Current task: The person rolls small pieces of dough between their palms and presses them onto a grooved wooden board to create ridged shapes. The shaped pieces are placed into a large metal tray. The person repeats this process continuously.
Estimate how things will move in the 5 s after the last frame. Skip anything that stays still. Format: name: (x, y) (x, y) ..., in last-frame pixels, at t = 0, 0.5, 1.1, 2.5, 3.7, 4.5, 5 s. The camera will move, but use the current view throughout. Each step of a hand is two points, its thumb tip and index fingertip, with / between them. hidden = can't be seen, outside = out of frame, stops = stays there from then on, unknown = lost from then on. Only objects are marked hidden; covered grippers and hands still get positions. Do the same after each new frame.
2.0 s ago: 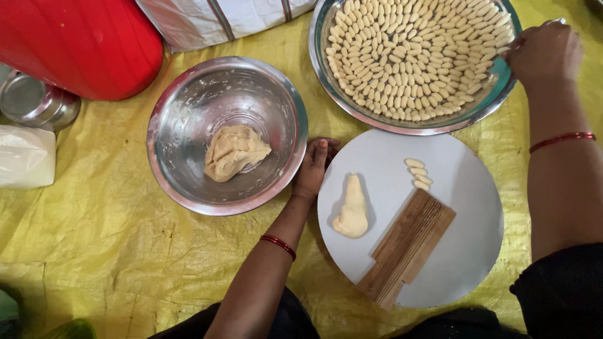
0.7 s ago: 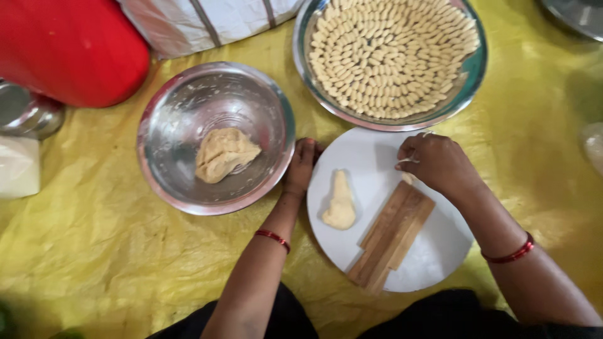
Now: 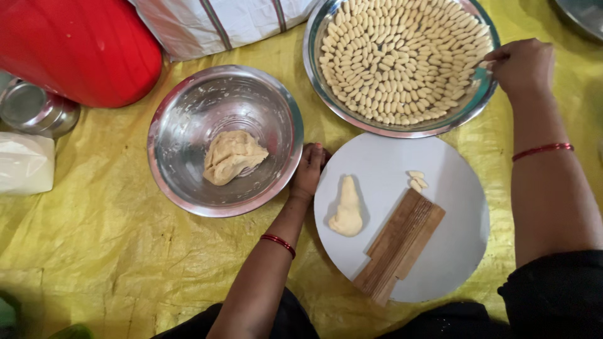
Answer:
small ridged dough piece: (416, 174) (416, 174) (416, 174) (416, 174) (475, 81) hidden hidden
small ridged dough piece: (415, 186) (415, 186) (415, 186) (415, 186) (415, 186) (415, 183) (444, 132)
right hand: (493, 64)/(492, 60) (508, 62)/(504, 54) (414, 177)/(418, 166) (500, 60)/(495, 56) (479, 77)/(483, 72) (422, 190)/(409, 178) (498, 96)/(489, 102)

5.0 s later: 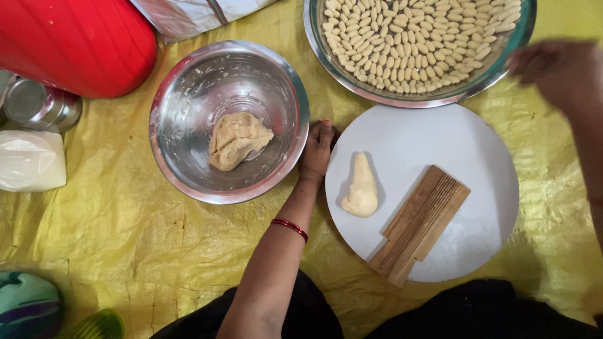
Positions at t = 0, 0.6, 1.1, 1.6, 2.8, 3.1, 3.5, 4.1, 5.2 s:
round grey rolling board: (422, 192) (422, 192) (422, 192) (405, 190) (408, 188) (404, 212) (423, 217) (416, 209) (394, 222)
small ridged dough piece: (467, 100) (504, 34) hidden hidden hidden hidden hidden hidden hidden
left hand: (327, 123)/(332, 140) (328, 123)/(334, 138) (342, 130)/(337, 136) (334, 181)/(324, 168) (355, 210)/(333, 186) (375, 236)/(353, 204) (375, 236)/(358, 203) (325, 190)/(325, 175) (301, 190)/(312, 187)
right hand: (532, 55)/(521, 62) (506, 29)/(512, 27) (520, 127)/(506, 124) (483, 235)/(483, 221) (463, 199)/(495, 165) (466, 228)/(498, 185) (496, 213)/(524, 186) (498, 195)/(497, 197) (460, 248)/(464, 206)

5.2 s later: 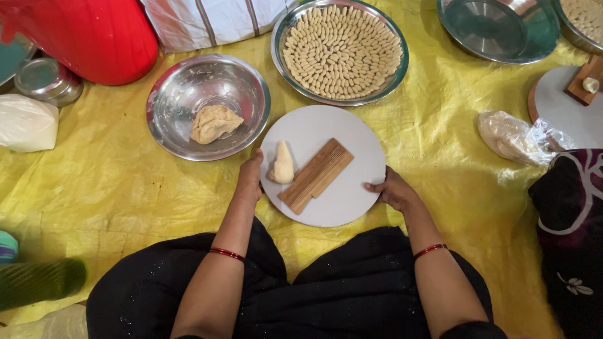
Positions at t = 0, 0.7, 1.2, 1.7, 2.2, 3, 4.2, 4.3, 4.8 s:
grooved wooden board: (317, 175) (317, 175) (317, 175) (320, 165) (320, 166) (332, 158) stops
tapered dough log: (282, 165) (282, 165) (284, 148) (288, 141) (291, 138) (296, 147) (275, 180) (272, 180) (271, 175)
left hand: (260, 150)/(267, 155) (277, 148)/(266, 142) (295, 163)/(274, 137) (294, 161)/(280, 133) (295, 162)/(290, 136) (298, 142)/(306, 151) (313, 165)/(312, 178) (315, 168)/(308, 182) (316, 163)/(312, 179)
right hand: (364, 185)/(369, 166) (370, 209)/(369, 199) (373, 184)/(390, 168) (296, 225)/(288, 183) (296, 225)/(286, 186) (326, 166)/(324, 149) (314, 180)/(312, 168) (313, 181)/(311, 170) (316, 176)/(315, 163)

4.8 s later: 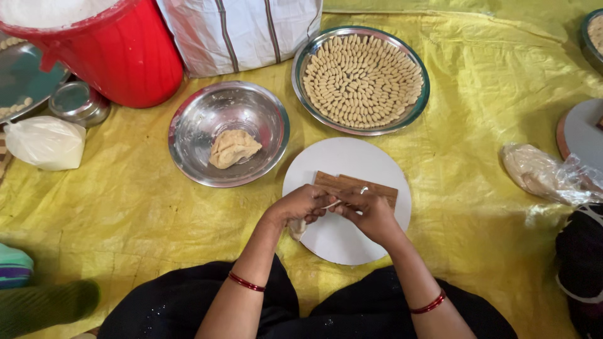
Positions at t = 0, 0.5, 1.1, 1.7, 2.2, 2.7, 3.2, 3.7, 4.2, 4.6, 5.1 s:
grooved wooden board: (355, 190) (355, 190) (349, 197) (333, 181) stops
small dough bit: hidden hidden hidden (380, 188) (380, 192) (380, 197) (380, 203) stops
left hand: (337, 197)/(332, 212) (337, 202)/(331, 218) (322, 187)/(320, 198) (327, 181)/(331, 187) (339, 200)/(335, 179) (338, 201)/(334, 205) (334, 200)/(333, 204) (329, 190)/(327, 199) (335, 194)/(326, 175) (337, 195)/(329, 173) (336, 201)/(328, 213)
right hand: (337, 211)/(336, 197) (337, 212)/(333, 204) (373, 192)/(367, 198) (384, 186)/(381, 186) (352, 204)/(352, 186) (341, 197)/(339, 188) (339, 203)/(332, 194) (397, 176)/(383, 180) (380, 182)/(387, 182) (331, 210)/(331, 199) (345, 208)/(335, 200)

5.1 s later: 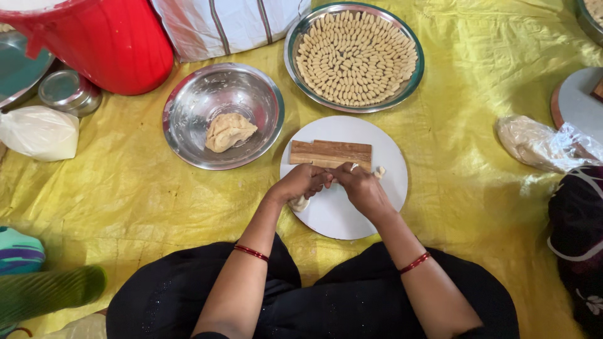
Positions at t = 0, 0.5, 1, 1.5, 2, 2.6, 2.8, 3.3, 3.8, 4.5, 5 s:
tapered dough log: (300, 202) (312, 198) (305, 199) (300, 202) (295, 203) (300, 202) (310, 199) (298, 195) (300, 196) (302, 197) (305, 198)
left hand: (333, 175)/(326, 188) (333, 178)/(324, 189) (336, 172)/(335, 181) (333, 180)/(327, 147) (334, 177)/(326, 190) (331, 183)/(322, 192) (332, 174)/(330, 185) (328, 166)/(323, 181) (332, 175)/(324, 141) (334, 175)/(328, 185) (327, 166)/(328, 175)
right hand: (342, 182)/(331, 174) (380, 158)/(367, 171) (385, 160)/(395, 166) (323, 194)/(320, 173) (333, 181)/(332, 173) (335, 187)/(335, 186) (369, 163)/(358, 167) (384, 159)/(388, 156) (333, 186)/(328, 170) (339, 176)/(331, 166) (347, 169)/(342, 177)

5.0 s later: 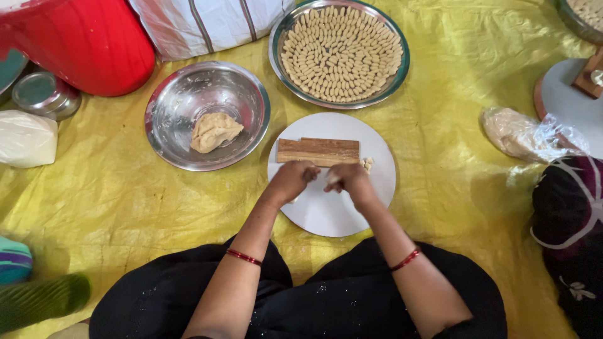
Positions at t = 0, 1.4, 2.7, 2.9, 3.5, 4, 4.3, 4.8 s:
tapered dough log: (293, 198) (290, 200) (288, 199) (293, 195) (316, 195) (338, 195) (354, 195) (349, 206)
left hand: (314, 165)/(316, 174) (322, 169)/(317, 180) (315, 173)/(310, 180) (314, 167)/(313, 169) (319, 175)/(322, 149) (338, 180)/(350, 155) (322, 170)/(342, 157) (298, 163)/(332, 145)
right hand: (334, 168)/(330, 175) (320, 173)/(322, 166) (382, 157)/(394, 152) (382, 160)/(386, 156) (337, 166)/(333, 148) (360, 149)/(353, 138) (336, 174)/(343, 145) (324, 171)/(339, 144)

